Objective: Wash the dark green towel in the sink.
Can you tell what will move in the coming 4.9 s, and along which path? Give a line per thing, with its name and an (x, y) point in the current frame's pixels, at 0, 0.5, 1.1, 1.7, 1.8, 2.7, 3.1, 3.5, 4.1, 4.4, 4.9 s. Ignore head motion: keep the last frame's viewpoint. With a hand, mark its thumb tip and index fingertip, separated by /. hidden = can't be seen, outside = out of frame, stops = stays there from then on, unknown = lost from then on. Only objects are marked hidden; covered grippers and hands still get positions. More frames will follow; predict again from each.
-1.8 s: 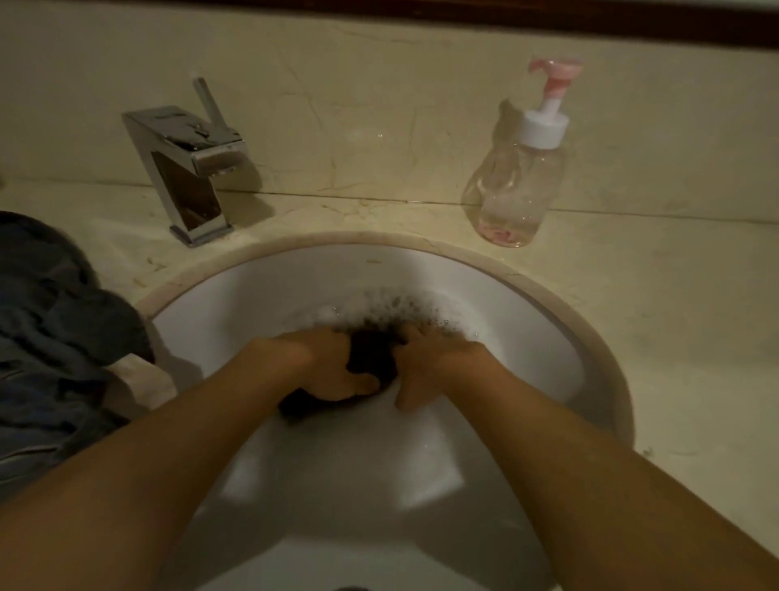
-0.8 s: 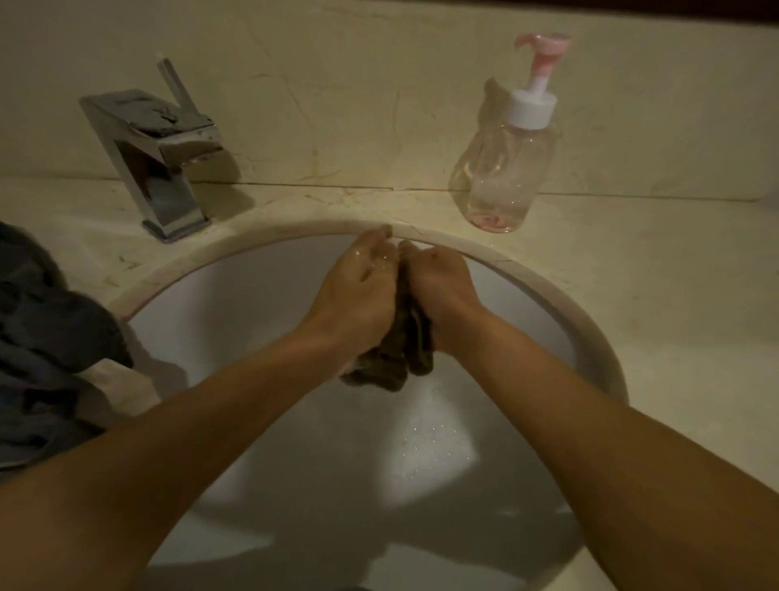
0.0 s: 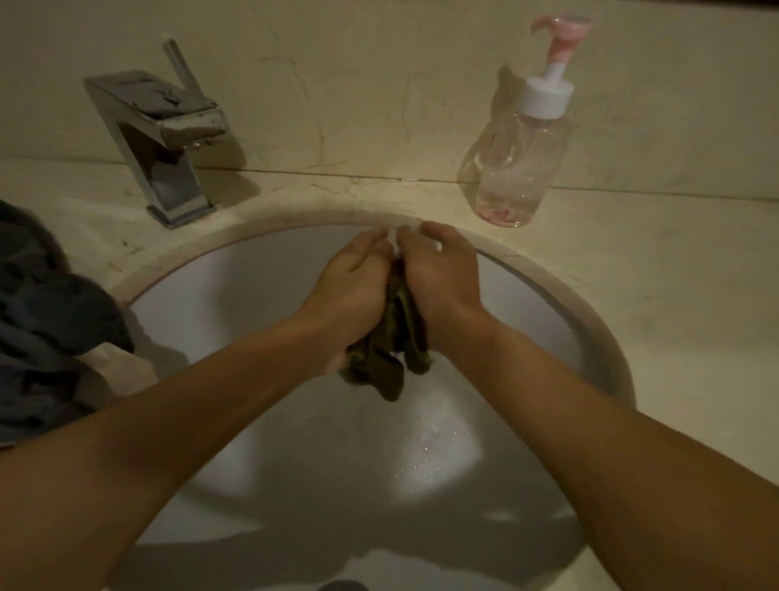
dark green towel: (392, 331) (367, 351) (351, 341) (361, 307) (338, 333) (349, 347) (364, 374) (362, 343) (356, 327) (400, 314) (414, 311)
left hand: (383, 241)/(394, 228) (358, 291)/(337, 290) (358, 392)/(350, 337) (346, 233)/(359, 257) (327, 237)/(346, 252) (351, 235)/(363, 249) (358, 345)/(345, 345) (332, 389)/(344, 349) (335, 218)/(347, 234) (385, 230)/(399, 242) (400, 240)/(406, 248)
right hand: (399, 230)/(414, 223) (363, 286)/(386, 285) (380, 354)/(367, 340) (371, 253)/(358, 273) (343, 250)/(333, 257) (363, 250)/(349, 255) (374, 353)/(379, 355) (402, 359)/(385, 326) (351, 251)/(346, 270) (392, 233)/(384, 255) (410, 231)/(395, 250)

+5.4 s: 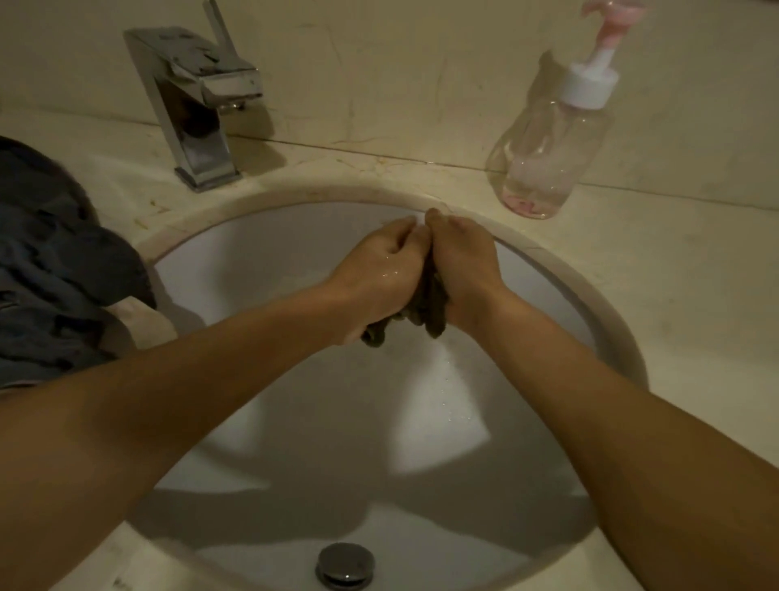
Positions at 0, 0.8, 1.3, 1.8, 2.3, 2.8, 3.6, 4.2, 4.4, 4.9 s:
dark green towel: (426, 296) (380, 324) (377, 339) (354, 298) (374, 290) (403, 293) (366, 296) (410, 273) (390, 275) (373, 336)
left hand: (421, 220)/(434, 235) (363, 279)/(357, 276) (357, 336)/(352, 323) (359, 205)/(376, 214) (373, 204)/(390, 215) (403, 219)/(425, 230) (366, 220)/(389, 234) (407, 216)/(431, 240) (380, 230)/(388, 252) (383, 359)/(361, 340)
right hand: (424, 207)/(414, 225) (401, 298)/(412, 295) (383, 316)/(383, 334) (365, 237)/(353, 259) (381, 214)/(364, 244) (414, 197)/(402, 222) (380, 214)/(362, 246) (430, 182)/(408, 211) (405, 212)/(384, 254) (408, 362)/(398, 313)

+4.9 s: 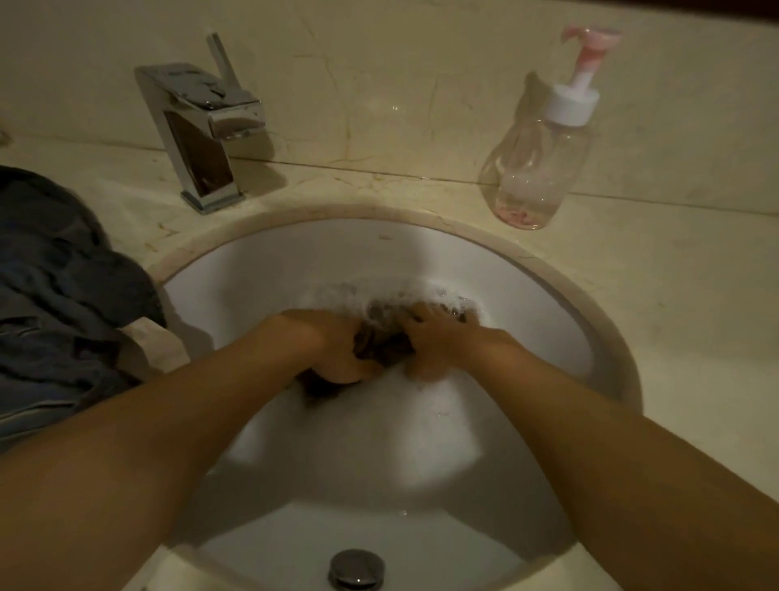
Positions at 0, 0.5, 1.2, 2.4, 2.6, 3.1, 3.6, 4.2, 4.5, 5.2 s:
dark green towel: (375, 347) (392, 301) (373, 311) (383, 319) (384, 350) (380, 325) (390, 298) (409, 290) (392, 294) (359, 296)
left hand: (385, 369)/(364, 351) (388, 254)/(394, 276) (373, 222)/(392, 241) (373, 252)/(373, 270) (367, 303)/(351, 265) (363, 342)/(359, 319) (373, 296)/(388, 303) (413, 219)/(412, 207) (382, 214)/(400, 224) (365, 223)/(374, 231)
right hand: (410, 372)/(399, 324) (399, 260)/(394, 284) (388, 234)/(373, 246) (370, 266)/(359, 307) (397, 323)/(411, 302) (411, 346)/(404, 307) (416, 274)/(402, 278) (422, 215)/(395, 250) (400, 215)/(387, 243) (366, 238)/(358, 265)

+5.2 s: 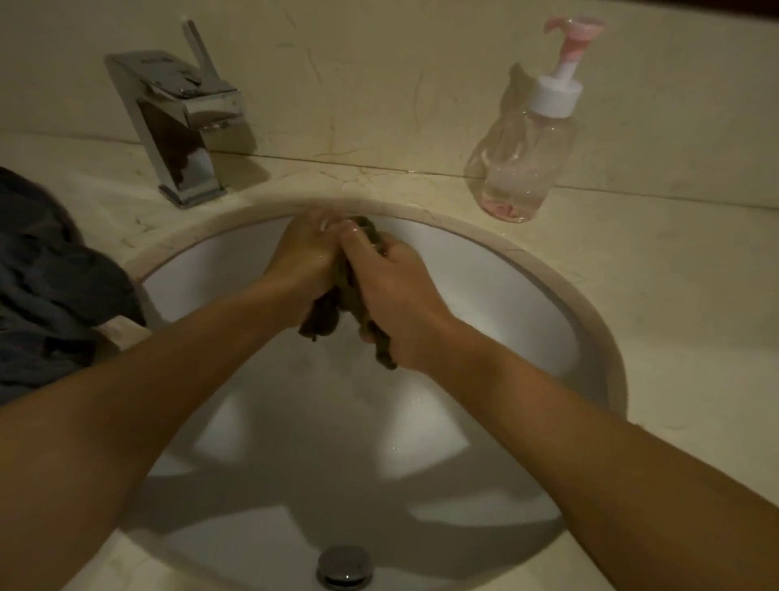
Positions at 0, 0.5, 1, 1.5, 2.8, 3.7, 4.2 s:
dark green towel: (346, 290) (353, 303) (364, 324) (369, 343) (365, 329) (365, 333) (357, 298)
left hand: (350, 215)/(360, 224) (353, 273)/(347, 278) (359, 364)/(338, 324) (356, 302)/(349, 311) (346, 288)/(332, 281) (362, 313)/(363, 293) (365, 324)/(350, 319)
right hand: (352, 230)/(344, 258) (349, 258)/(356, 297) (405, 359)/(382, 316) (389, 315)/(392, 317) (384, 296)/(406, 273) (376, 338)/(372, 313) (368, 296)/(363, 286)

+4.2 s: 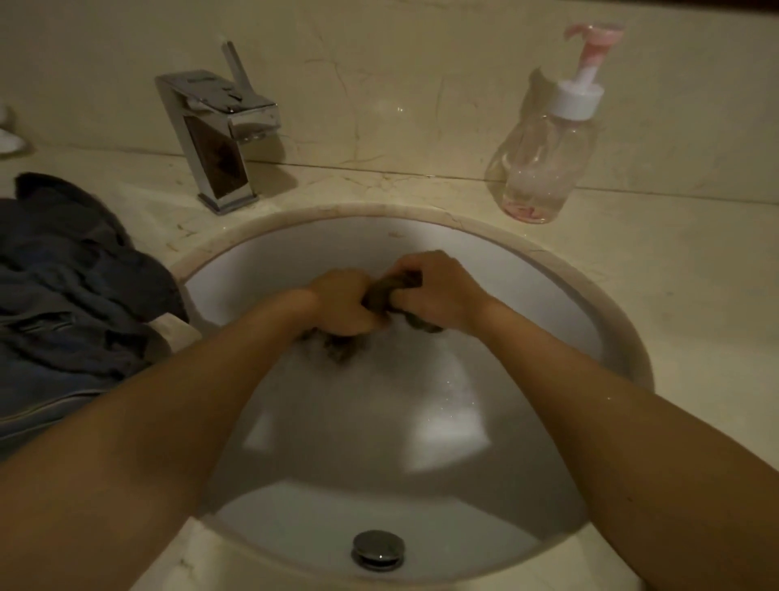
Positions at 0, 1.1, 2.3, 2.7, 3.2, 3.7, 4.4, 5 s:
dark green towel: (381, 299) (340, 299) (383, 279) (398, 276) (424, 296) (398, 312) (411, 298) (402, 283)
left hand: (389, 324)/(374, 319) (372, 275)/(334, 229) (402, 265)/(398, 232) (401, 255)/(392, 234) (413, 309)/(422, 226) (399, 341)/(394, 339) (400, 318)/(398, 319) (400, 324)/(393, 265)
right hand: (392, 297)/(387, 287) (379, 362)/(389, 320) (359, 315)/(367, 241) (385, 307)/(380, 283) (419, 319)/(421, 305) (387, 320)/(380, 287) (411, 329)/(422, 329) (411, 305)/(414, 292)

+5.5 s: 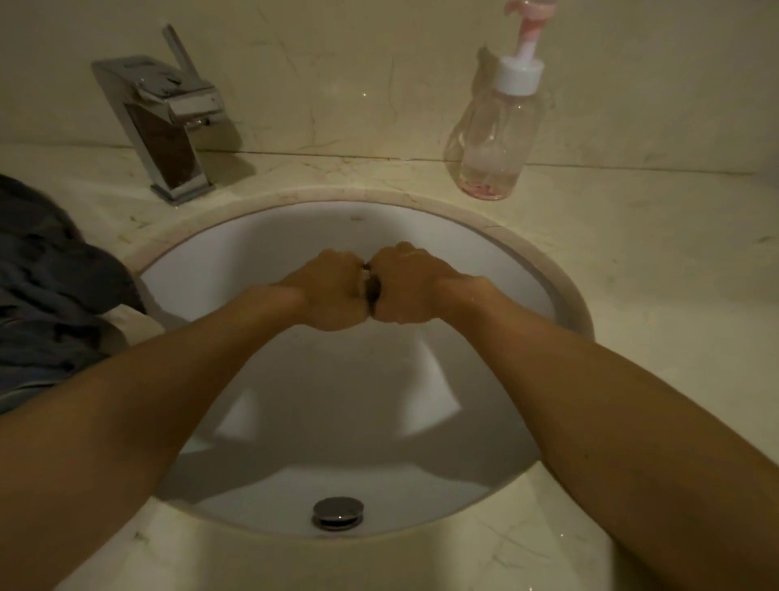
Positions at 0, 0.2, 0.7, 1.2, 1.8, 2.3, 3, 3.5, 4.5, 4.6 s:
dark green towel: (371, 286) (365, 289) (366, 234) (360, 255) (357, 266) (213, 227) (133, 181) (117, 173) (425, 225) (420, 225)
chrome faucet lever: (179, 51) (179, 51) (179, 51) (179, 51) (179, 51) (179, 51) (185, 49) (206, 62) stops
left hand: (360, 308)/(361, 311) (353, 324)/(340, 308) (363, 203)/(361, 214) (357, 220)/(358, 193) (355, 231)/(353, 214) (236, 202)/(230, 167) (125, 136)/(127, 120) (127, 139)/(117, 101) (373, 254)/(363, 235) (409, 291)/(392, 265)
right hand: (375, 308)/(379, 305) (370, 297)/(355, 280) (337, 261)/(353, 223) (368, 245)/(360, 225) (387, 219)/(383, 223) (208, 64)/(257, 53) (107, 53)/(174, 26) (126, 56)/(212, 21) (406, 229)/(422, 223) (400, 230)/(416, 225)

